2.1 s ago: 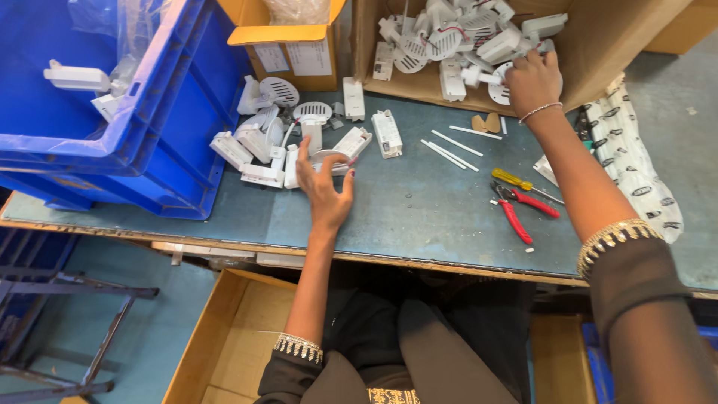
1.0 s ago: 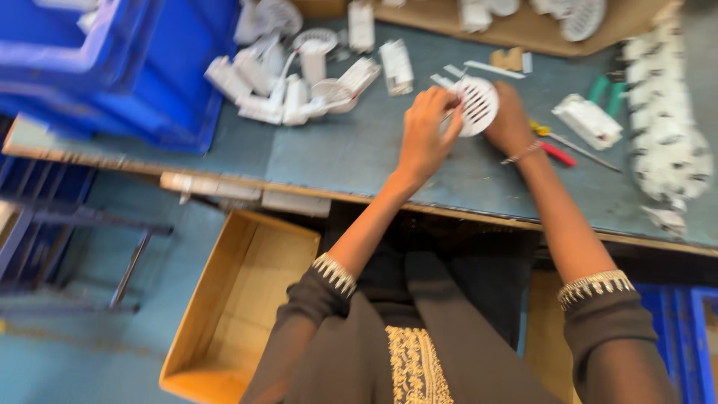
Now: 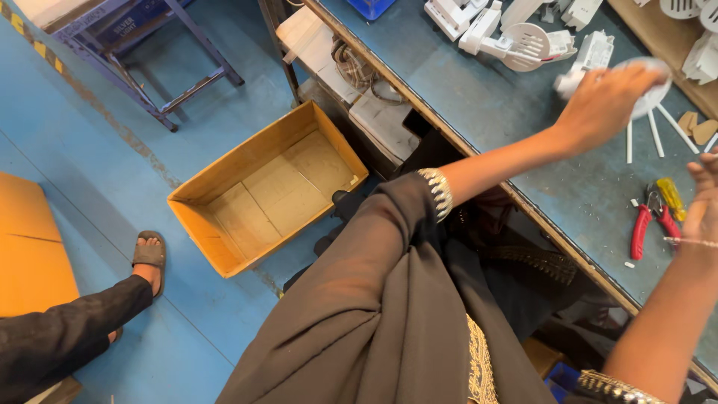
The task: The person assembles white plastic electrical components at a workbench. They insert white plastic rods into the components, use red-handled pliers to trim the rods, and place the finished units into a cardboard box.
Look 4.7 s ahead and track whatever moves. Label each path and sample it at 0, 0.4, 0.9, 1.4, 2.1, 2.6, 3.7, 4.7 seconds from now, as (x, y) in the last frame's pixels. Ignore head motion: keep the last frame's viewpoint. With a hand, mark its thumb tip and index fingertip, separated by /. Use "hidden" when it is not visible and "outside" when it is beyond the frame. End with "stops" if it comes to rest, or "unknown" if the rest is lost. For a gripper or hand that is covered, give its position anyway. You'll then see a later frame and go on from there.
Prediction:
white plastic fixture with round slotted disc: (623, 88) (610, 105) (620, 114) (615, 116) (616, 115) (618, 117) (618, 130) (618, 135)
thin white plastic rod: (710, 144) outside outside (714, 152) (706, 153) (703, 155) (680, 148) (664, 154)
left hand: (640, 91)/(662, 76) (626, 139)/(635, 135) (627, 150)/(638, 147) (628, 150)/(649, 135) (633, 148)/(642, 138) (617, 137)/(633, 110) (627, 123)/(621, 124) (622, 127)/(616, 127)
right hand: outside (682, 161)/(692, 155) (671, 151)/(676, 149) (652, 156)/(656, 150) (645, 156)/(644, 149) (641, 153)/(645, 144) (620, 143)/(611, 142) (629, 157)/(627, 147)

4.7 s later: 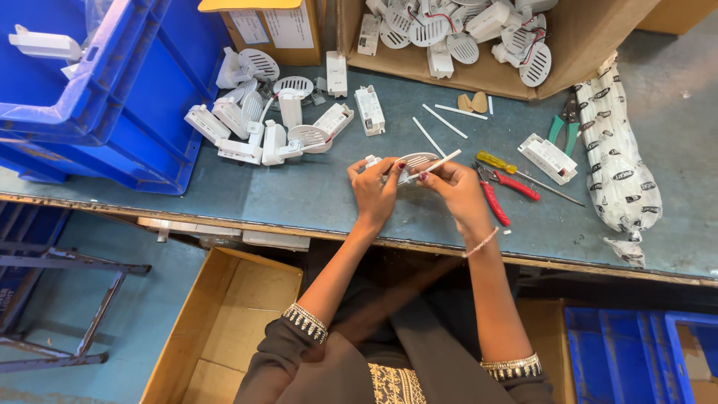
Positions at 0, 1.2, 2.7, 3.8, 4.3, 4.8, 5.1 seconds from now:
thin white plastic rod: (433, 166) (426, 173) (418, 176) (422, 175) hidden hidden hidden

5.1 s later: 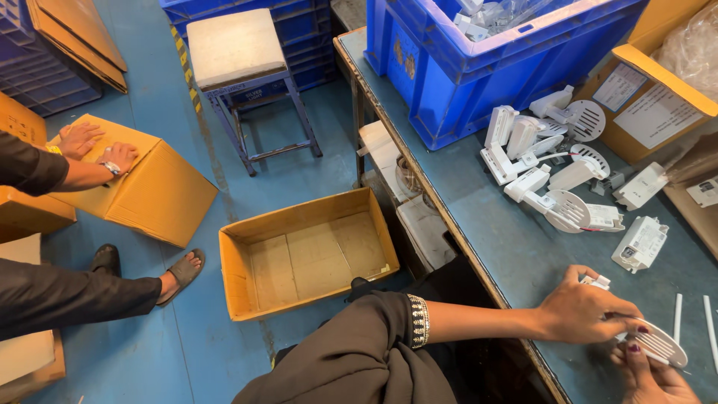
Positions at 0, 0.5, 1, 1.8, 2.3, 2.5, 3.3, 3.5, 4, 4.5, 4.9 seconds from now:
white plastic fixture with round slotted disc: (639, 331) (643, 335) (642, 337) (643, 335) (642, 339) (639, 342) (633, 327) (635, 332) (634, 348) (628, 352) (612, 345)
thin white plastic rod: hidden hidden hidden hidden hidden hidden (644, 351) (645, 356) (659, 384) outside outside
left hand: (638, 333)/(631, 326) (641, 337)/(635, 330) (641, 338)/(637, 330) (644, 336)/(639, 328) (642, 343)/(639, 334) (640, 342)/(638, 332) (639, 323)/(636, 323) (640, 329)/(638, 328) (637, 345)/(638, 346) outside outside
right hand: (635, 348)/(634, 342) (637, 347)/(634, 339) (632, 344)/(621, 346) (650, 366)/(655, 352) (645, 356)/(642, 355) (645, 356)/(637, 355) (635, 346)/(626, 341) (634, 345)/(620, 345) (687, 402)/(679, 387) outside outside

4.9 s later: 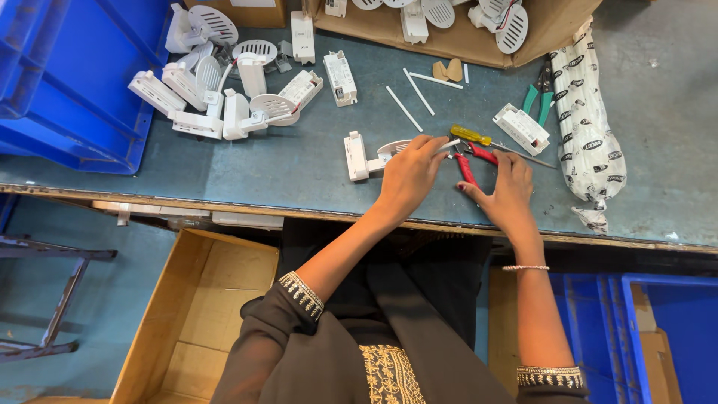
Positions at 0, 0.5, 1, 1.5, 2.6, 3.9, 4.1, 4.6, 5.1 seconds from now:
thin white plastic rod: (438, 149) (435, 148) (435, 148) (435, 149) (427, 148) (421, 146) (421, 143) (417, 148) (411, 150)
red-handled pliers: (471, 159) (484, 145) (476, 170) (472, 172) (467, 173) (487, 162) stops
left hand: (444, 154)/(444, 141) (441, 147)/(439, 144) (439, 147)/(440, 146) (441, 148)/(442, 147) (440, 146)/(441, 146) (380, 131)/(379, 130) (376, 129)/(376, 133) stops
right hand: (461, 185)/(495, 151) (477, 166)/(490, 146) (479, 190)/(464, 185) (467, 191)/(463, 187) (458, 187)/(462, 197) (432, 156)/(426, 151) (414, 150)/(407, 145) (404, 152)/(399, 156) (402, 151)/(398, 154)

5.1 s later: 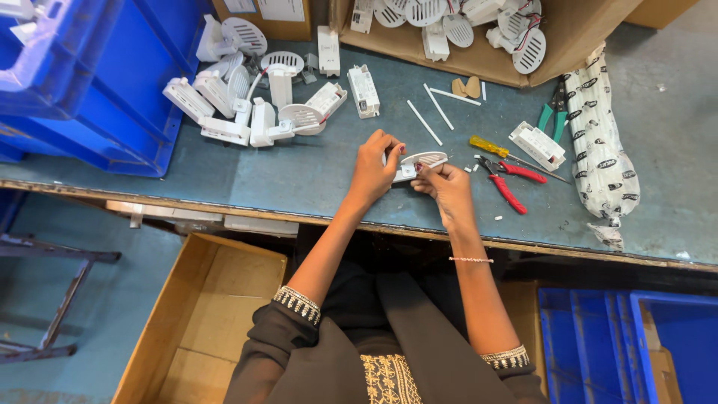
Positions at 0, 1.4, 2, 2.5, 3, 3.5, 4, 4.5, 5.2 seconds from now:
white plastic fixture with round slotted disc: (408, 167) (407, 170) (402, 157) hidden hidden hidden hidden (205, 46) (205, 46)
white plastic fixture with round slotted disc: (424, 10) (424, 10) hidden hidden hidden hidden hidden hidden outside
left hand: (401, 146)/(400, 151) (402, 148)/(402, 152) (398, 179)/(393, 159) unknown
right hand: (423, 166)/(419, 168) (427, 171)/(424, 174) (435, 164)/(425, 168) (427, 171)/(420, 175) (421, 171)/(415, 174) (425, 166)/(418, 170) (428, 176)/(421, 179) (433, 176)/(430, 172) (447, 172)/(445, 170)

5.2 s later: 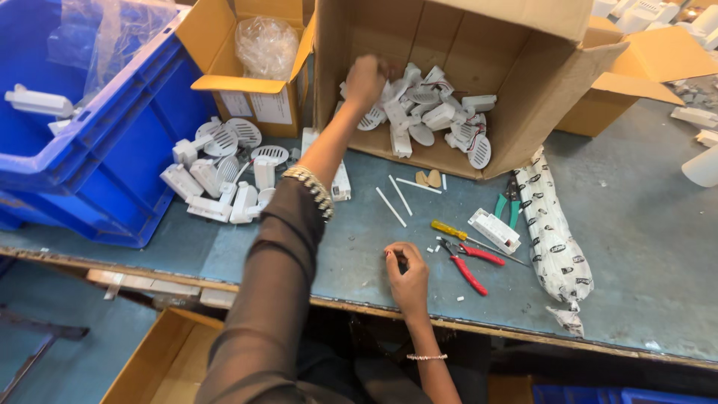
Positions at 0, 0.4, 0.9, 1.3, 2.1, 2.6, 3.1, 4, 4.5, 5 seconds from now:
white plastic fixture with round slotted disc: (379, 97) (353, 184) (366, 245) (378, 244) (377, 248) (377, 252) (381, 258) (370, 247) (358, 250) (367, 255)
thin white plastic rod: (390, 206) (379, 207) (425, 198) (450, 204) (439, 197) (439, 200) (435, 214) (426, 228) (406, 237) (403, 241)
left hand: (385, 69)/(387, 74) (345, 153)/(349, 154) (370, 222)/(373, 221) (387, 222)/(389, 219) (389, 226)/(391, 220) (389, 228)/(390, 225) (398, 236)/(397, 232) (372, 260)/(366, 242) (365, 265)/(344, 247) (367, 270)/(355, 247)
right hand: (391, 252)/(389, 250) (384, 226)/(392, 216) (406, 221)/(405, 216) (426, 215)/(422, 207) (417, 215)/(409, 211) (416, 218)/(409, 216) (410, 230)/(404, 228) (400, 243)/(394, 238) (379, 253)/(374, 247) (376, 259)/(372, 252)

